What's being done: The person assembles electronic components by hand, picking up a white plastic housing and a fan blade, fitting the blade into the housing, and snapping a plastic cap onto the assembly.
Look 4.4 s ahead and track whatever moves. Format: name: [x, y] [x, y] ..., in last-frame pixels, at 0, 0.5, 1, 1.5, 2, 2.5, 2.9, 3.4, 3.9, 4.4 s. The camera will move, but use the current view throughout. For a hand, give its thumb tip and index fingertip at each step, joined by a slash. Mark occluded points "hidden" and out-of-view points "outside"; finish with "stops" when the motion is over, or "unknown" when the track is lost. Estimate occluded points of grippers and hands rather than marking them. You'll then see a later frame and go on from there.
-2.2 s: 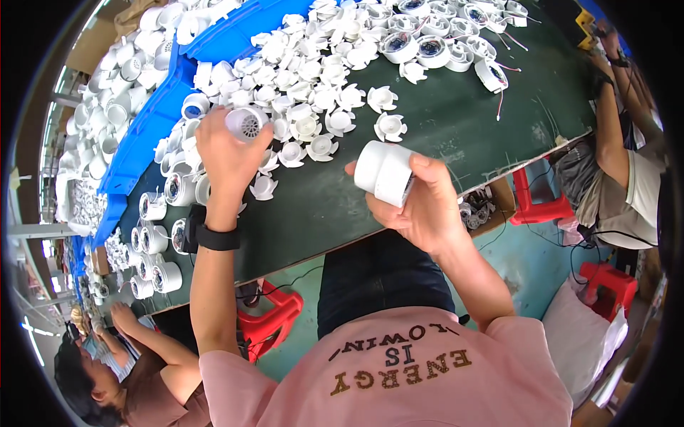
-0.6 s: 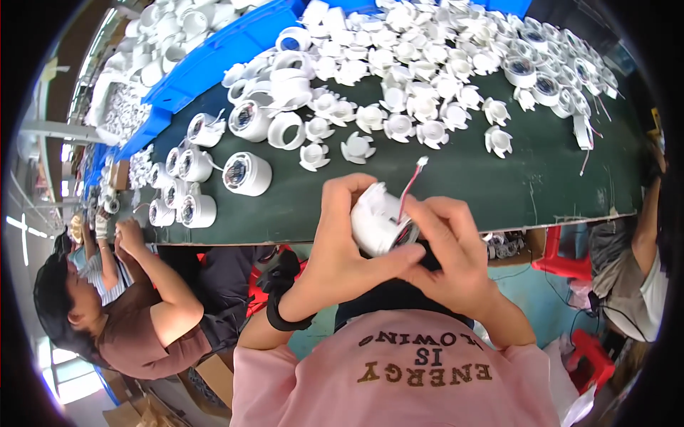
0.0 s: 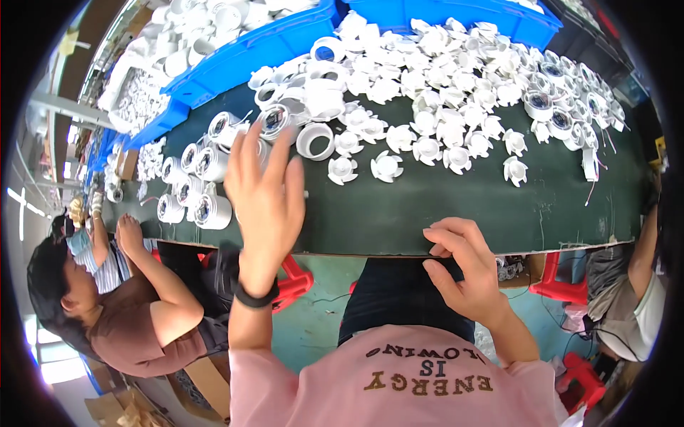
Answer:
white motor housing with wire: [590, 164] [590, 164] [590, 164] [556, 168] [523, 161] [524, 159] [384, 232] [329, 231] [358, 224] [393, 235]
white fan blade: [515, 171] [515, 171] [515, 171] [515, 171] [515, 171] [516, 164] [457, 191] [356, 233] [381, 219] hidden
white plastic ring housing: hidden hidden hidden [323, 105] [323, 105] [323, 105] [323, 105] [343, 91] [408, 220] [417, 239]
assembled white fan unit: [278, 122] [239, 118] [200, 120] [207, 126] stops
left hand: [293, 164]/[290, 131] [258, 135]/[247, 116] [205, 119]/[205, 103] [329, 208]/[332, 176] [394, 221]/[401, 203] [419, 234]/[425, 205] [428, 249]/[384, 174] [311, 213]/[344, 190] [337, 193]/[369, 191] [378, 197]/[406, 216]
right hand: [432, 261]/[432, 234] [446, 250]/[442, 230] [573, 204]/[579, 187] [558, 179]/[560, 151] [529, 175]/[529, 142] [527, 172]/[530, 138] [396, 267]/[378, 195] [347, 112]/[365, 71] [413, 254]/[397, 198] [414, 267]/[418, 220]

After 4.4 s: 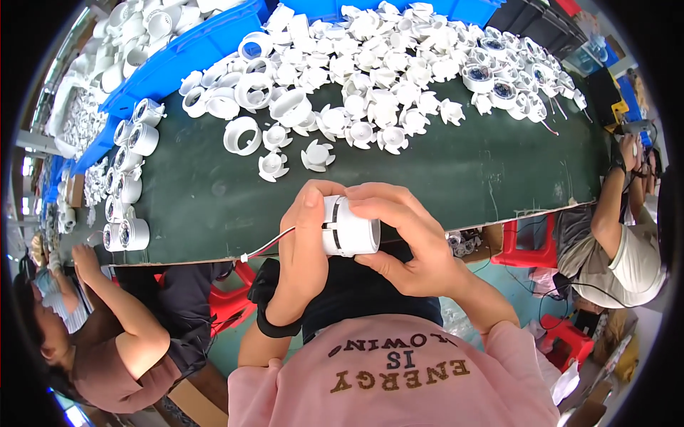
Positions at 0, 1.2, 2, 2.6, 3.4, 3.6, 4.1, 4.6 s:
white motor housing with wire: [329, 225] [369, 195] [406, 198] [417, 186] [386, 263] [390, 259] [378, 262] [370, 269]
white plastic ring housing: [358, 226] [379, 184] [392, 183] [399, 172] [354, 255] hidden hidden hidden
white grille cap with bracket: hidden hidden outside [335, 0] [334, 231] [345, 248] [344, 258] [342, 270]
left hand: [309, 187]/[344, 204] [390, 233]/[352, 158] outside [347, 25]/outside [321, 212]/[349, 200] [351, 241]/[354, 213] [338, 274]/[343, 223] [349, 287]/[346, 233]
right hand: [360, 257]/[355, 206] [363, 234]/[394, 157] [379, 217]/[404, 153] [390, 210]/[420, 155] [387, 294]/[401, 225] [379, 293]/[394, 224] [368, 303]/[387, 226] [361, 313]/[375, 231]

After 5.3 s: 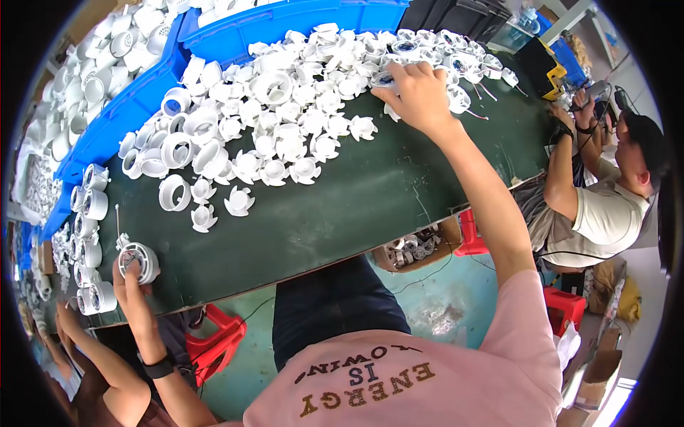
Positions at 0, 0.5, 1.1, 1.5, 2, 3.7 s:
white motor housing with wire: [137, 264] [120, 263] stops
white grille cap with bracket: [144, 263] [129, 263] stops
white motor housing with wire: [387, 83] [428, 139] [469, 136] [436, 140] [425, 140] [246, 276]
white fan blade: [392, 111] [407, 123] [421, 136] [416, 150] [416, 150] [271, 267]
left hand: [132, 265]/[133, 252] [257, 250]/[245, 209] [426, 140]/[421, 133] [386, 195]/[389, 175] [342, 270]/[347, 252] [241, 244]/[255, 235]
right hand: [381, 93]/[390, 69] [430, 152]/[431, 118] [482, 143]/[474, 120] [441, 151]/[439, 120] [432, 149]/[430, 121] [291, 104]/[296, 99]

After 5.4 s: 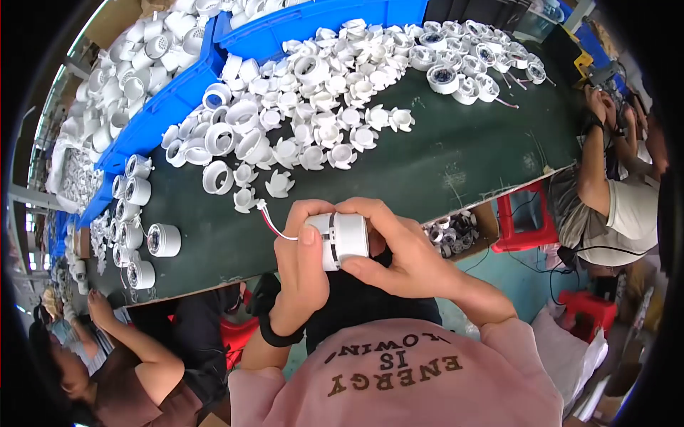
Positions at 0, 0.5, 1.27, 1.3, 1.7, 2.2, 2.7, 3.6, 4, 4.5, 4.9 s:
white motor housing with wire: [320, 241] [320, 253] [321, 271] [320, 271] [302, 205] [390, 195] [388, 195] [384, 197] [393, 196] [375, 202] [362, 233]
white plastic ring housing: [351, 238] [359, 246] [348, 266] [346, 268] [323, 197] [385, 180] [375, 182] [369, 188] [378, 184] [350, 212] hidden
white grille cap with bracket: hidden hidden hidden hidden hidden hidden hidden hidden [204, 12] [330, 199] [333, 234]
left hand: [309, 223]/[333, 212] [309, 246]/[326, 221] [327, 282]/[326, 234] [327, 282]/[327, 236] [277, 172]/[315, 179] [330, 158]/[330, 126] [210, 50]/[204, 36] [238, 30]/[238, 20] [227, 2]/[199, 10] [313, 178]/[328, 166] [313, 226]/[327, 194]
right hand: [350, 263]/[344, 203] [351, 272]/[347, 222] [340, 290]/[338, 243] [338, 293]/[336, 244] [356, 210]/[347, 182] [368, 214]/[377, 167] [370, 218]/[388, 163] [364, 227]/[380, 168] [378, 220]/[393, 167] [368, 243]/[377, 170] [357, 275]/[367, 200]

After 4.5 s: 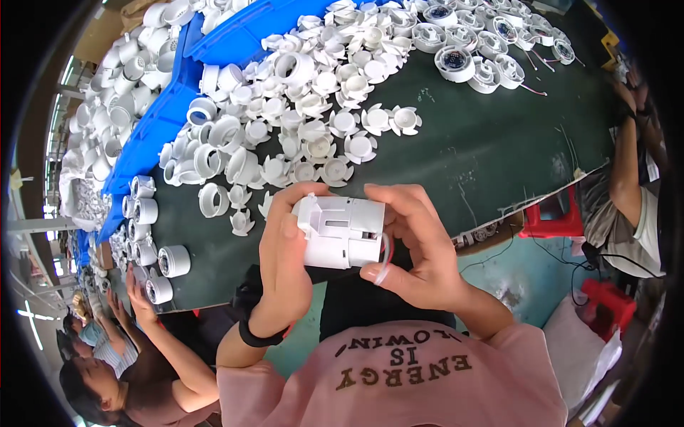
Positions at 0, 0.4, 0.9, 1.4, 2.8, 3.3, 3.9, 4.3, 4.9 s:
white motor housing with wire: [368, 233] [353, 270] [281, 264] [191, 258] [182, 255] stops
white grille cap with bracket: [318, 228] [324, 266] [262, 262] [198, 257] stops
white motor housing with wire: [454, 64] [454, 64] [454, 64] [425, 95] [305, 269] [276, 290] [306, 271] stops
white fan blade: [405, 121] [405, 121] [405, 121] [405, 121] [320, 284] [311, 299] hidden hidden hidden
white plastic ring housing: [293, 68] [293, 68] [293, 68] [293, 68] [293, 68] [299, 125] [337, 253] [335, 261] [335, 260]
left hand: [290, 218]/[316, 186] [296, 269]/[316, 220] [278, 271]/[262, 230] [172, 254]/[182, 247] [253, 253]/[306, 227] [255, 285]/[281, 255] [316, 260]/[310, 242] [295, 246]/[318, 238] [285, 264]/[311, 234]
right hand: [362, 275]/[372, 191] [350, 309]/[358, 233] [357, 267]/[346, 209] [434, 109]/[429, 72] [300, 254]/[277, 213] [305, 148]/[305, 127] [326, 240]/[332, 230] [340, 291]/[328, 242] [335, 281]/[334, 243]

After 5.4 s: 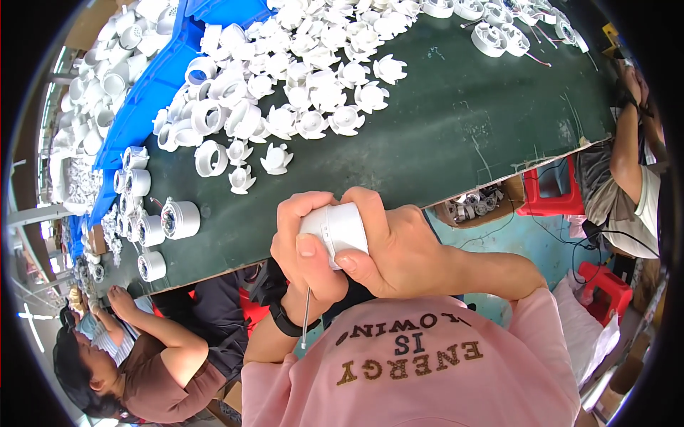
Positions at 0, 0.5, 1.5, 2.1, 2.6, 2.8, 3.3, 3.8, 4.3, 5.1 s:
white motor housing with wire: [315, 235] [339, 196] [387, 159] [361, 218] [351, 241] [348, 245] [267, 214] [182, 220] [167, 210] [167, 210]
white plastic ring housing: [345, 231] [352, 171] [362, 149] [336, 219] hidden hidden hidden hidden hidden hidden
white grille cap with bracket: hidden hidden [186, 52] [314, 217] [321, 246] [320, 253] [259, 201] [190, 219] [176, 209] [176, 209]
white motor housing with wire: hidden [439, 3] [439, 3] [439, 3] [439, 3] [439, 3] [439, 3] [439, 3] [380, 18] [495, 46]
left hand: [309, 235]/[321, 193] [384, 237]/[315, 153] [167, 60]/[174, 33] [301, 191]/[327, 167] [302, 252]/[324, 202] [310, 264]/[324, 210] [260, 212]/[252, 176] [169, 215]/[175, 207] [216, 213]/[194, 187] [476, 98]/[481, 77]
right hand: [338, 257]/[350, 199] [346, 225]/[357, 138] [375, 190]/[401, 120] [360, 258]/[364, 175] [350, 278]/[345, 203] [348, 280]/[340, 210] [405, 168]/[398, 112] [502, 55]/[483, 23] [373, 29]/[363, 3] [514, 46]/[499, 27]

